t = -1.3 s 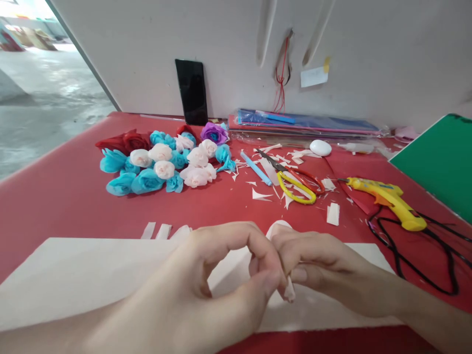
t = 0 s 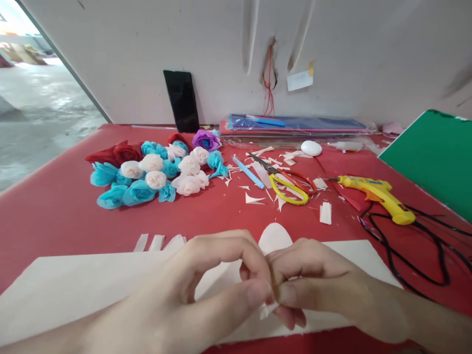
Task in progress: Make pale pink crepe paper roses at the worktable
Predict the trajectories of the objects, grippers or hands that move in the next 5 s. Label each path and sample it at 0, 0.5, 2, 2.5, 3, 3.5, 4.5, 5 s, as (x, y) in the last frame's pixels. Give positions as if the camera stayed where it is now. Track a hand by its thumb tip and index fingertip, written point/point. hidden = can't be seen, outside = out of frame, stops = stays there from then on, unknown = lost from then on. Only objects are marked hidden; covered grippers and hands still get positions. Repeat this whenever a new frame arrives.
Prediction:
pale pink paper bud on wire stem: (268, 308) (269, 269) (270, 283) (268, 284) (267, 277) (268, 257) (260, 259) (258, 251)
left hand: (271, 282)/(270, 312) (263, 284)/(276, 277) (268, 281)/(277, 284) (267, 275)/(279, 285) (260, 265)/(269, 263) (262, 257)/(267, 265) (260, 258)/(268, 283) (256, 251)/(265, 268)
right hand: (267, 291)/(293, 325) (278, 267)/(270, 293) (284, 280)/(276, 295) (279, 280)/(269, 291) (280, 275)/(268, 291) (268, 258)/(274, 296) (265, 264)/(254, 294) (257, 260)/(254, 279)

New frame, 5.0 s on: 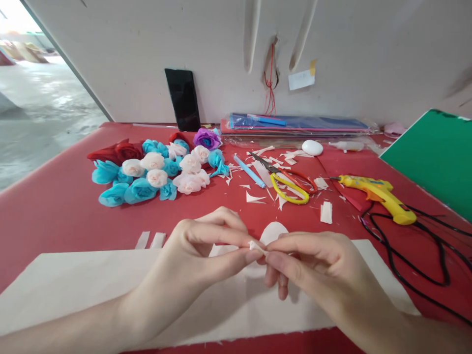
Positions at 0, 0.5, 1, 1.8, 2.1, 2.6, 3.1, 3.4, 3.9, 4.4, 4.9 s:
pale pink paper bud on wire stem: (259, 249) (264, 220) (259, 223) (260, 222) (260, 222) (260, 222) (269, 225) (282, 272) (292, 248) (300, 242) (281, 269)
pale pink crepe paper petal: hidden (240, 241) (240, 241) (243, 241) (242, 241) (239, 236) (242, 223) (248, 234) (269, 251) (263, 229) (247, 265)
left hand: (257, 249)/(266, 266) (219, 207)/(233, 213) (235, 242)/(245, 249) (237, 234)/(246, 237) (239, 234)/(240, 246) (235, 225)/(242, 231) (236, 212)/(240, 217) (246, 223)/(246, 229) (274, 255)/(282, 243) (250, 222)/(268, 249) (278, 270)/(303, 286)
right hand: (258, 258)/(255, 277) (267, 224)/(270, 243) (262, 229)/(261, 243) (264, 226)/(267, 244) (264, 227)/(266, 244) (262, 227)/(266, 244) (267, 231)/(262, 244) (276, 261)/(263, 268) (283, 256)/(278, 265) (295, 253)/(293, 292) (287, 280)/(295, 330)

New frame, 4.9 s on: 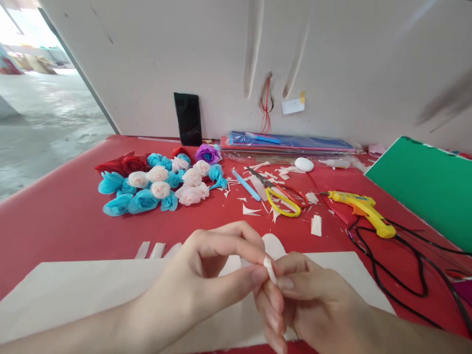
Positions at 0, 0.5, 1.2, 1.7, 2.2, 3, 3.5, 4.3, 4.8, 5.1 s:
pale pink paper bud on wire stem: (270, 269) (268, 268) (269, 273) (271, 284) (265, 264) (265, 263) (265, 274) (278, 263) (276, 273) (273, 262)
pale pink crepe paper petal: (243, 263) (242, 264) (245, 269) (249, 277) (242, 263) (242, 259) (247, 267) (252, 247) (264, 258) (268, 255)
left hand: (268, 271)/(286, 281) (265, 270)/(281, 279) (270, 280)/(285, 287) (283, 296)/(289, 299) (266, 267)/(275, 275) (273, 264)/(277, 277) (275, 274)/(275, 289) (266, 251)/(262, 217) (273, 263)/(285, 275) (271, 258)/(288, 265)
right hand: (275, 278)/(280, 317) (271, 274)/(281, 330) (260, 287)/(279, 350) (283, 314)/outside (263, 277)/(252, 295) (261, 278)/(270, 333) (274, 282)/outside (275, 267)/(267, 295) (272, 272)/(262, 280) (276, 264)/(264, 274)

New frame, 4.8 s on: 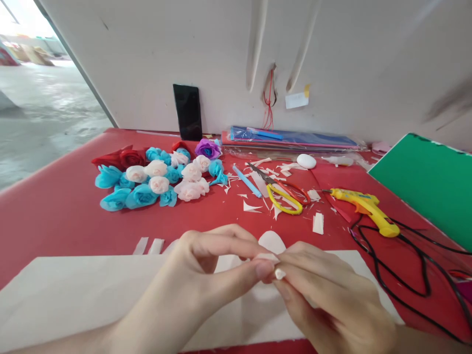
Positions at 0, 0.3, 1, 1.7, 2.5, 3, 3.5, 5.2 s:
pale pink paper bud on wire stem: (280, 273) (276, 262) (271, 261) (270, 266) (272, 245) (268, 259) (265, 255) (269, 257)
pale pink crepe paper petal: (267, 258) (270, 254) (277, 258) (278, 264) (274, 245) (272, 255) stops
left hand: (276, 262)/(289, 276) (274, 257)/(293, 265) (278, 266)/(292, 276) (279, 265)/(286, 271) (256, 231)/(271, 230) (273, 256)/(275, 273) (269, 252)/(273, 268) (253, 238)/(262, 258)
right hand: (275, 272)/(265, 281) (279, 264)/(266, 274) (270, 265)/(260, 283) (263, 272)/(270, 264) (265, 258)/(257, 266) (257, 266)/(257, 278) (255, 274)/(269, 284) (263, 270)/(279, 286)

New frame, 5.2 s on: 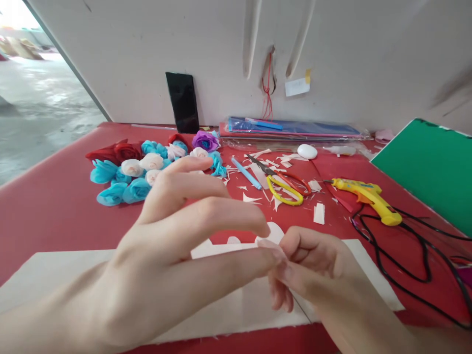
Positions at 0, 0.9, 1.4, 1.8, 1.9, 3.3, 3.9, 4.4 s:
pale pink paper bud on wire stem: (268, 248) (265, 252) (266, 252) (268, 253) (268, 252) (266, 258) (268, 260) (265, 272)
pale pink crepe paper petal: (270, 247) (267, 250) (269, 250) (271, 250) (271, 250) (271, 256) (269, 255) (266, 267)
left hand: (251, 228)/(260, 248) (229, 242)/(268, 259) (218, 240)/(274, 261) unknown
right hand: (262, 261)/(279, 276) (241, 272)/(276, 277) (259, 264)/(275, 280) (264, 263)/(280, 281) (265, 263)/(280, 281) (264, 260)/(267, 272) (259, 272)/(260, 281) (263, 284)/(261, 292)

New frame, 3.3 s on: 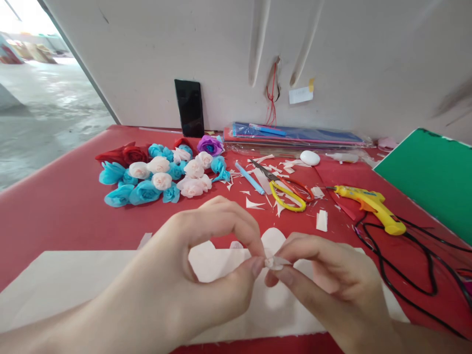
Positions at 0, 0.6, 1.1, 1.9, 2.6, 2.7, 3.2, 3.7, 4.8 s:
pale pink paper bud on wire stem: (271, 265) (274, 266) (271, 278) (269, 299) (276, 276) (277, 271) (278, 265) (276, 271) (270, 261)
pale pink crepe paper petal: (277, 263) (275, 262) (272, 273) (271, 292) (275, 271) (276, 266) (278, 260) (278, 265) (275, 257)
left hand: (246, 253)/(264, 273) (259, 257)/(265, 282) (253, 270)/(267, 293) (258, 282)/(261, 313) (265, 261)/(261, 289) (258, 263)/(263, 288) (254, 268)/(266, 280) (256, 269)/(262, 279) (258, 258)/(263, 264)
right hand: (269, 266)/(273, 279) (265, 278)/(266, 286) (269, 290)/(267, 298) (266, 304)/(253, 319) (263, 281)/(258, 300) (265, 278)/(260, 293) (269, 267)/(262, 280) (266, 267)/(257, 288) (261, 264)/(262, 291)

